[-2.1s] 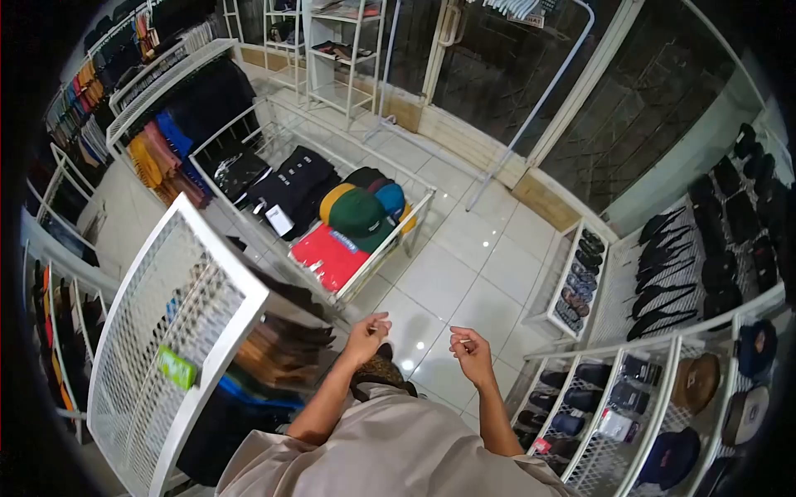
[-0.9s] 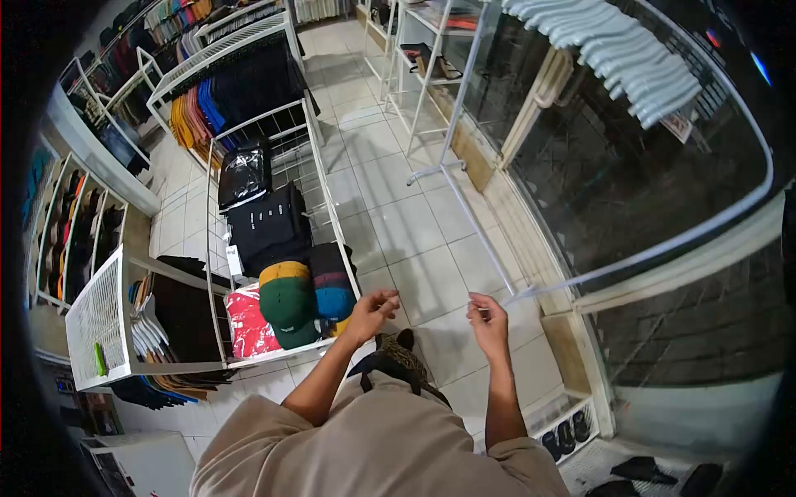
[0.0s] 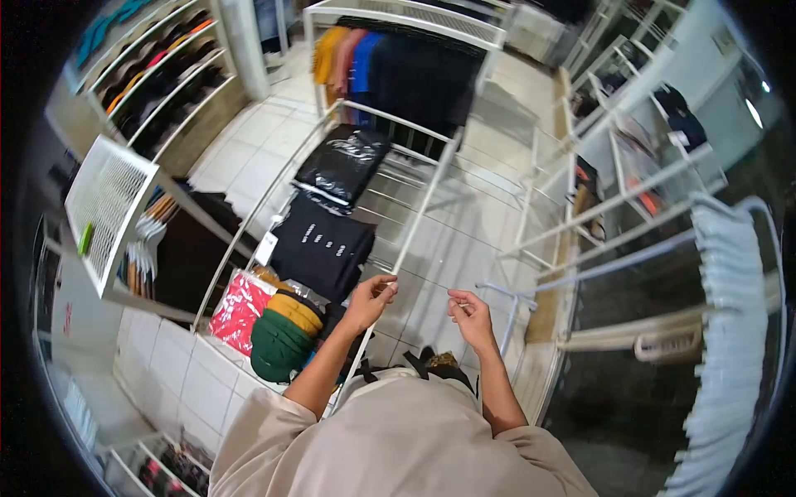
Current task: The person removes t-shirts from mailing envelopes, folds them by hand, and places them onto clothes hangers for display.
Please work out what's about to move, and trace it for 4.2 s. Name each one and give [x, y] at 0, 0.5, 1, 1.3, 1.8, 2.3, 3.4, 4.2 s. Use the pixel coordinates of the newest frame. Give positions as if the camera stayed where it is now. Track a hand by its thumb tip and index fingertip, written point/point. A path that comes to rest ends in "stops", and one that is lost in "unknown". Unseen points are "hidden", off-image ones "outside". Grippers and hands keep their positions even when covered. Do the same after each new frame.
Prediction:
black Trslt mailing envelope: [341, 165] [341, 165] [344, 161] [344, 164] [351, 155] [345, 155] outside [203, 487]
left hand: [395, 288]/[395, 281] [377, 235]/[372, 234] [366, 186]/[358, 178] [354, 189]/[352, 184] [363, 159]/[361, 157] [352, 200]/[349, 205] outside outside
right hand: [451, 303]/[448, 293] [399, 211]/[394, 210] [382, 166]/[379, 168] [381, 180]/[378, 182] [357, 153]/[358, 160] [350, 157]/[355, 159] outside [179, 484]/[169, 476]

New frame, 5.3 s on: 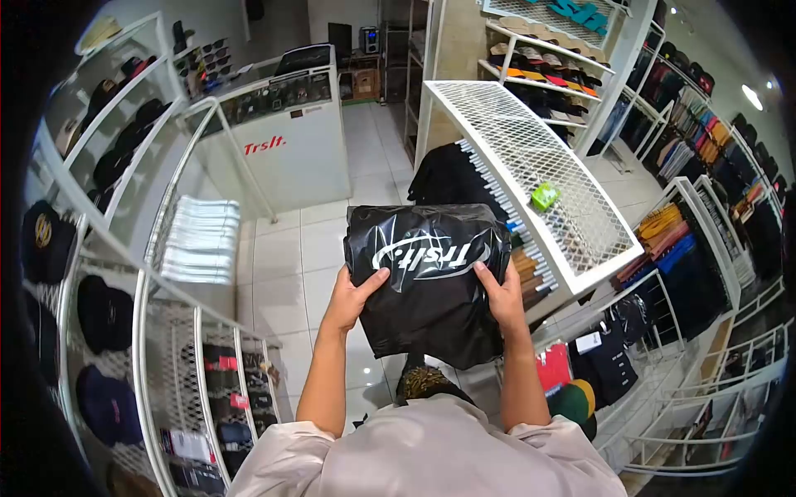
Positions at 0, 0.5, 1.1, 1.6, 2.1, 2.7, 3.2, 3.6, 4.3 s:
black Trslt mailing envelope: [428, 281] [458, 148] [473, 113] [469, 98] [478, 99] [486, 111] [486, 119] [482, 118] [462, 97]
black t-shirt with red logo: hidden hidden hidden hidden hidden hidden [522, 167] [544, 182] [514, 147]
left hand: [384, 269]/[379, 254] [429, 141]/[425, 130] [455, 89]/[456, 87] [457, 103]/[446, 109] [464, 95]/[453, 104] [450, 87]/[445, 89] [449, 89]/[445, 90] [444, 83]/[439, 86] [426, 81]/[419, 77]
right hand: [478, 264]/[481, 245] [498, 141]/[500, 134] [510, 104]/[519, 101] [493, 105]/[508, 101] [495, 134]/[511, 139] [508, 143]/[510, 151] [503, 140]/[511, 148] [555, 160]/[565, 178] [466, 132]/[468, 147]

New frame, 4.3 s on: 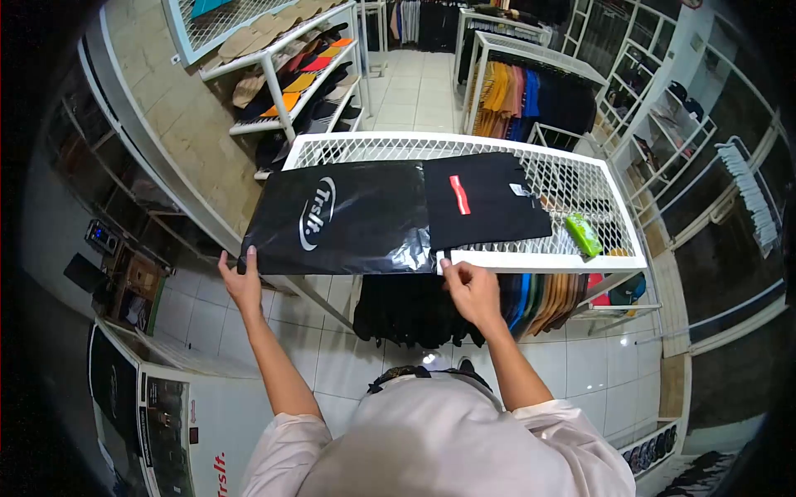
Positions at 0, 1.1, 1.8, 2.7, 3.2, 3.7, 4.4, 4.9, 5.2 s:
black Trslt mailing envelope: [338, 219] [266, 252] [316, 368] [180, 410] [154, 411] [113, 377] [135, 380] [116, 387] [118, 388]
left hand: [251, 249]/[227, 251] [286, 325]/[265, 297] [278, 424]/[259, 416] [154, 459]/[152, 451] [142, 456]/[133, 449] [75, 408]/[77, 407] [103, 405]/[104, 411] [120, 432]/[125, 443] [129, 439]/[127, 444]
right hand: [443, 267]/[452, 273] [280, 265]/[269, 264] [285, 356]/[280, 364] [127, 363]/[127, 359] [116, 374]/[116, 370] [68, 330]/[70, 321] [102, 337]/[103, 326] [119, 368]/[118, 352] [122, 365]/[118, 352]

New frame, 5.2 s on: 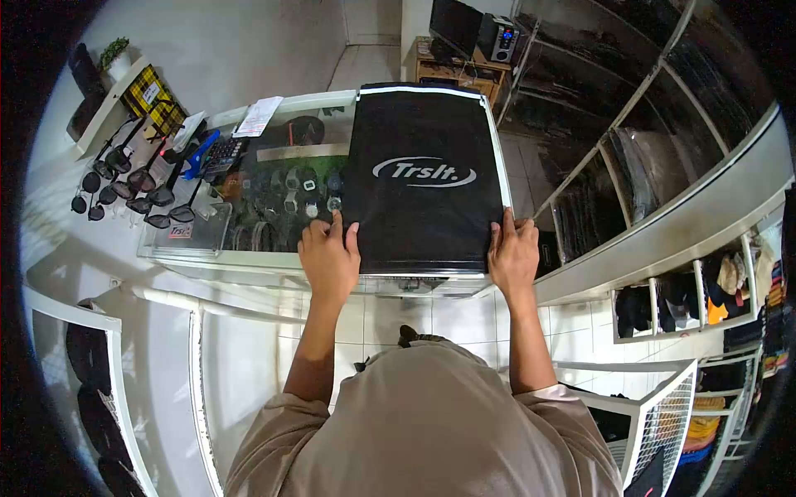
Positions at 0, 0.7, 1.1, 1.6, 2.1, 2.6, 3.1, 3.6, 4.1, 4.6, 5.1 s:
black t-shirt with red logo: [650, 480] [650, 480] [650, 480] [650, 480] [650, 480] [650, 480] [650, 480] [650, 480] [633, 491] [632, 485] [625, 480]
left hand: [354, 228]/[336, 214] [354, 280]/[350, 254] [352, 275]/[351, 255] [350, 272]/[349, 258] [345, 254]/[342, 245] [343, 333]/[337, 318] [470, 411]/[471, 400] [598, 479]/[604, 472] [657, 479]/[663, 472] [660, 477]/[664, 469] [661, 466]/[661, 459]
right hand: [498, 225]/[512, 210] [486, 277]/[493, 252] [494, 276]/[501, 256] [495, 273]/[504, 259] [501, 255]/[507, 243] [501, 335]/[516, 316] [556, 429]/[569, 419] outside outside outside [654, 492]/[655, 492]

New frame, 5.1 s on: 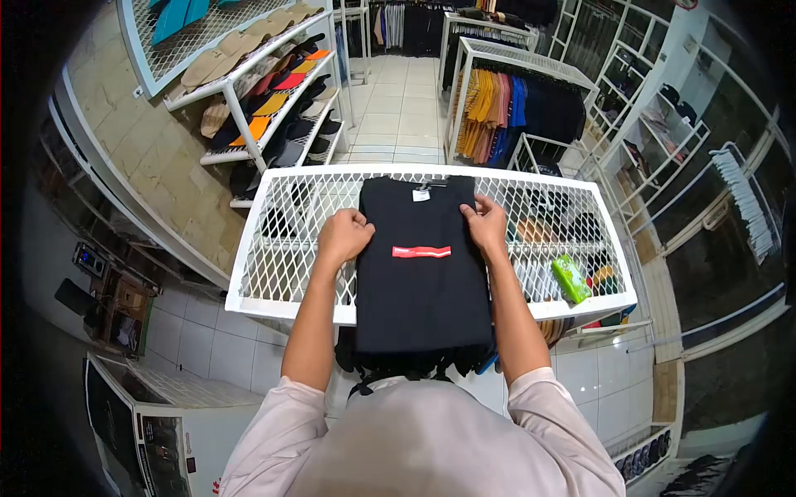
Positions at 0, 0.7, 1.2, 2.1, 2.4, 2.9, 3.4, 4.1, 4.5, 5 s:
black t-shirt with red logo: [422, 263] [412, 185] [406, 201] [409, 184] [411, 166] [411, 227] [416, 282] [422, 275] [420, 264] [406, 254]
left hand: [371, 227]/[361, 228] [367, 114]/[374, 116] [371, 280]/[355, 230] [367, 212]/[358, 218] [354, 166]/[345, 174] [365, 264]/[351, 274] [362, 291]/[354, 304] [380, 319]/[362, 316] [470, 198]/[454, 193] [412, 164]/[407, 168]
right hand: [461, 207]/[472, 198] [468, 123]/[462, 120] [450, 276]/[475, 236] [467, 215]/[476, 227] [487, 172]/[490, 187] [467, 257]/[475, 262] [475, 298]/[483, 302] [467, 339]/[476, 346] [462, 330]/[471, 337] [415, 347]/[424, 328]

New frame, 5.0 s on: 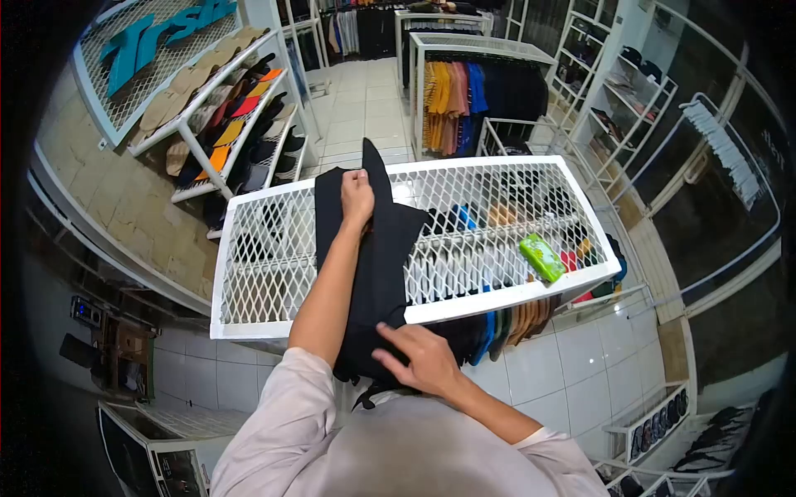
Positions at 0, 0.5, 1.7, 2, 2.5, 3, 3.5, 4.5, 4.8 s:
black t-shirt with red logo: [373, 258] [370, 263] [365, 248] [368, 257] [371, 276] [382, 276] [364, 265] [398, 238] [406, 237]
left hand: [363, 169]/[360, 173] [338, 187]/[339, 190] [298, 286]/[286, 299] [314, 338]/[303, 350] [295, 344]/[303, 338] [300, 358]/[304, 362] [310, 346]/[302, 341] [339, 208]/[339, 204] [340, 181]/[333, 182]
right hand: [382, 350]/[388, 331] [403, 217]/[417, 212] [470, 248]/[478, 255] [435, 319]/[448, 327] [446, 306]/[445, 318] [479, 307]/[490, 288] [321, 236]/[334, 225] [416, 192]/[424, 186] [418, 187]/[422, 186]

